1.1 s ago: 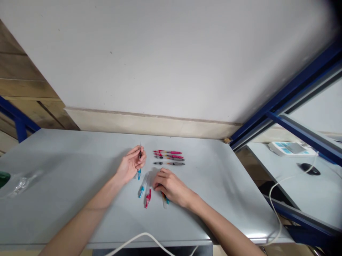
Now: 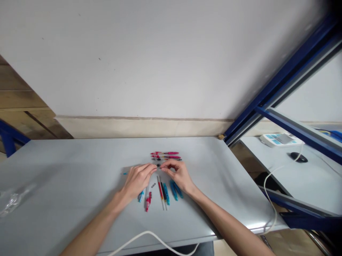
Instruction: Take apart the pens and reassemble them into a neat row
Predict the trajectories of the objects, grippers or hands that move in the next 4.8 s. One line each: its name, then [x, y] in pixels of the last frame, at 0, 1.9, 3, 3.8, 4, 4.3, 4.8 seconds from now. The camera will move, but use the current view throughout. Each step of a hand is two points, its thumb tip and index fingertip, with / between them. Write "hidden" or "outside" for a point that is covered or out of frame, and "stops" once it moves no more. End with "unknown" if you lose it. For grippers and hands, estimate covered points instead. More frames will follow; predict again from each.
clear pen barrel with blue clip: [136, 171] [138, 173] hidden [140, 174] [140, 174] [141, 175] [148, 175]
blue pen grip section: [174, 191] [174, 191] [169, 172] [165, 170] [166, 170] [166, 167] [166, 175]
right hand: [162, 167]/[161, 168] [179, 200]/[171, 178] [165, 167]/[163, 163] [164, 168]/[163, 165] [164, 167]/[163, 166] [165, 167]/[163, 167] [161, 176]/[157, 175]

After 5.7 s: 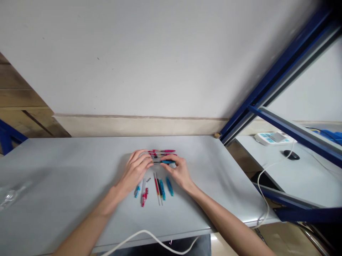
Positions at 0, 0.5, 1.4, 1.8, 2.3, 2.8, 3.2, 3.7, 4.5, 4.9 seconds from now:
clear pen barrel with blue clip: [146, 163] [148, 166] [151, 164] [158, 164] [155, 164] stops
clear pen barrel with blue clip: [137, 189] [137, 189] [137, 189] [137, 189] [137, 189] [137, 189] [136, 185] [142, 169] [145, 170] [140, 166]
dark ink refill: [159, 188] [159, 188] [159, 188] [159, 188] [159, 188] [159, 188] [160, 188] [167, 175] [160, 159] [152, 162]
left hand: [152, 164]/[155, 161] [153, 167]/[155, 165] [153, 167]/[155, 166] [153, 166]/[157, 165] [145, 163]/[144, 167] [140, 174]/[134, 180] [142, 173]/[137, 178] [147, 166]/[147, 166] [150, 168]/[151, 167] [147, 164]/[152, 163]
right hand: [161, 163]/[160, 160] [162, 161]/[159, 162] [165, 162]/[167, 168] [172, 165]/[173, 163] [170, 165]/[170, 164] [158, 177]/[162, 179] [157, 172]/[157, 174] [165, 159]/[165, 162] [170, 148]/[171, 152] [159, 159]/[160, 162]

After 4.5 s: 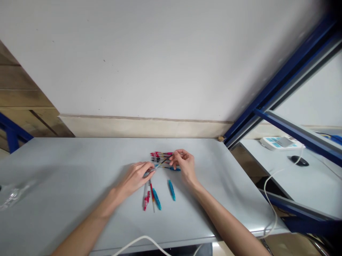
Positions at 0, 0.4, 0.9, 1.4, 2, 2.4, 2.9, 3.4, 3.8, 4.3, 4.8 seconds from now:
clear pen barrel with blue clip: [148, 173] [143, 169] [143, 171] [138, 169] [138, 169] [137, 170] [138, 173] [139, 169] [141, 170] [137, 167] [138, 168]
blue pen grip section: [157, 199] [157, 199] [157, 199] [155, 200] [166, 185] [167, 187] [167, 189] stops
dark ink refill: [163, 161] [155, 165] [151, 167] hidden hidden hidden hidden hidden [144, 167] [141, 163] [141, 164]
red ink refill: [152, 196] [152, 196] [152, 196] [152, 196] [152, 196] [152, 196] [154, 193] [167, 173] [166, 167] [160, 194] [158, 194]
left hand: [153, 171]/[154, 170] [150, 167]/[155, 165] [153, 167]/[152, 170] [148, 163]/[149, 166] [148, 163]/[151, 164] [145, 164]/[148, 166] [146, 167]/[145, 174] [147, 163]/[149, 168] [151, 164]/[154, 164] [147, 161]/[150, 162] [148, 161]/[150, 166]
right hand: [174, 150]/[174, 154] [162, 162]/[163, 165] [160, 163]/[161, 167] [154, 196]/[152, 190] [166, 185]/[163, 186] [153, 187]/[155, 190] [154, 183]/[156, 184] [163, 162]/[165, 171] [167, 158]/[168, 164] [159, 184]/[162, 189] [151, 184]/[150, 181]

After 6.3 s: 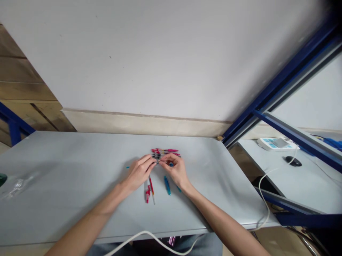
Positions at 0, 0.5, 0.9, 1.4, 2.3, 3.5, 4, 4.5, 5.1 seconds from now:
clear pen barrel with blue clip: [139, 166] [137, 167] [134, 165] [132, 165] [131, 164] [135, 165] [137, 164] [138, 165] [144, 165]
blue pen grip section: [179, 188] [179, 188] [179, 188] [179, 188] [169, 165] [163, 163] [163, 161] [162, 163] [165, 164]
left hand: [155, 164]/[158, 163] [155, 165]/[156, 166] [149, 159]/[151, 161] [147, 160]/[149, 161] [152, 163]/[153, 166] [153, 164]/[154, 166] [154, 163]/[155, 165] [154, 165]/[155, 165] [160, 172]/[170, 156]
right hand: [160, 161]/[161, 161] [161, 161]/[159, 166] [154, 178]/[153, 174] [170, 178]/[171, 174] [166, 167]/[167, 167] [164, 161]/[162, 160] [164, 160]/[162, 159] [163, 162]/[160, 163] [164, 164]/[160, 166]

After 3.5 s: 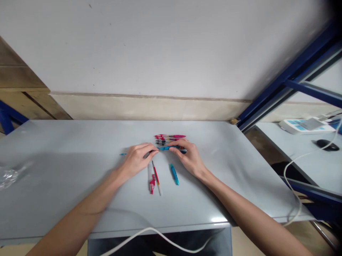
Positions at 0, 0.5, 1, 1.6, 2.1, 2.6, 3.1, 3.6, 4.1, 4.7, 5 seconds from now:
clear pen barrel with blue clip: [136, 153] [138, 151] [139, 152] [147, 152] [149, 145] [152, 147] [156, 146] [160, 155] [167, 151] stops
blue pen grip section: [168, 149] [169, 147] [168, 149] [171, 151] [169, 150] [175, 146] [178, 147] [182, 160] [185, 155] [186, 154] hidden
dark ink refill: hidden hidden hidden hidden hidden [164, 148] [164, 146] [169, 157] hidden hidden hidden
left hand: [157, 151]/[159, 153] [157, 150]/[160, 151] [158, 152]/[159, 152] [165, 160]/[176, 141] [162, 151]/[170, 133] [160, 149]/[161, 149] [161, 149]/[163, 147] [163, 153]/[164, 155] [150, 151]/[143, 162] [149, 169]/[144, 180] [148, 164]/[143, 173]
right hand: [170, 147]/[167, 146] [170, 146]/[167, 145] [168, 148]/[165, 149] [170, 150]/[165, 153] [170, 146]/[172, 157] [175, 140]/[176, 150] [176, 139]/[179, 152] [177, 159]/[183, 168] [187, 159]/[195, 160] [189, 156]/[191, 152] [171, 156]/[174, 159]

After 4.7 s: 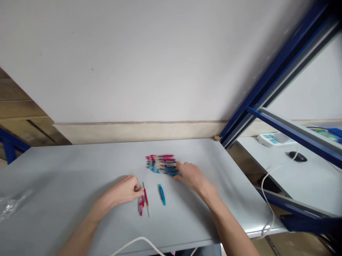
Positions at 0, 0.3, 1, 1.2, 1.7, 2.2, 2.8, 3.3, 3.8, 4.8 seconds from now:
red ink refill: [146, 198] [146, 198] [158, 173] [163, 170] [153, 164] [143, 167] [136, 166] [138, 167] [139, 166] hidden
clear pen barrel with pink clip: [141, 203] [139, 199] [139, 178] [140, 178] [138, 177] [133, 170] [127, 170] [126, 170] [127, 168] [129, 177]
small metal spring: hidden hidden [144, 198] [144, 198] [144, 198] [144, 198] [142, 199] [153, 164] [150, 165] hidden
left hand: [140, 190]/[134, 202] [139, 186]/[134, 194] [144, 175]/[146, 176] [148, 176]/[150, 175] [147, 174]/[149, 173] [140, 168]/[145, 168] [138, 165]/[141, 167] [137, 168]/[145, 166] [138, 169]/[147, 167] [149, 173]/[151, 172]
right hand: [176, 175]/[178, 171] [159, 177]/[162, 179] [156, 157]/[163, 167] [161, 155]/[162, 162] [163, 153]/[163, 159] [151, 165]/[150, 166] [142, 201]/[142, 201] [156, 161]/[155, 162] [153, 165]/[152, 165] [162, 191]/[162, 190]

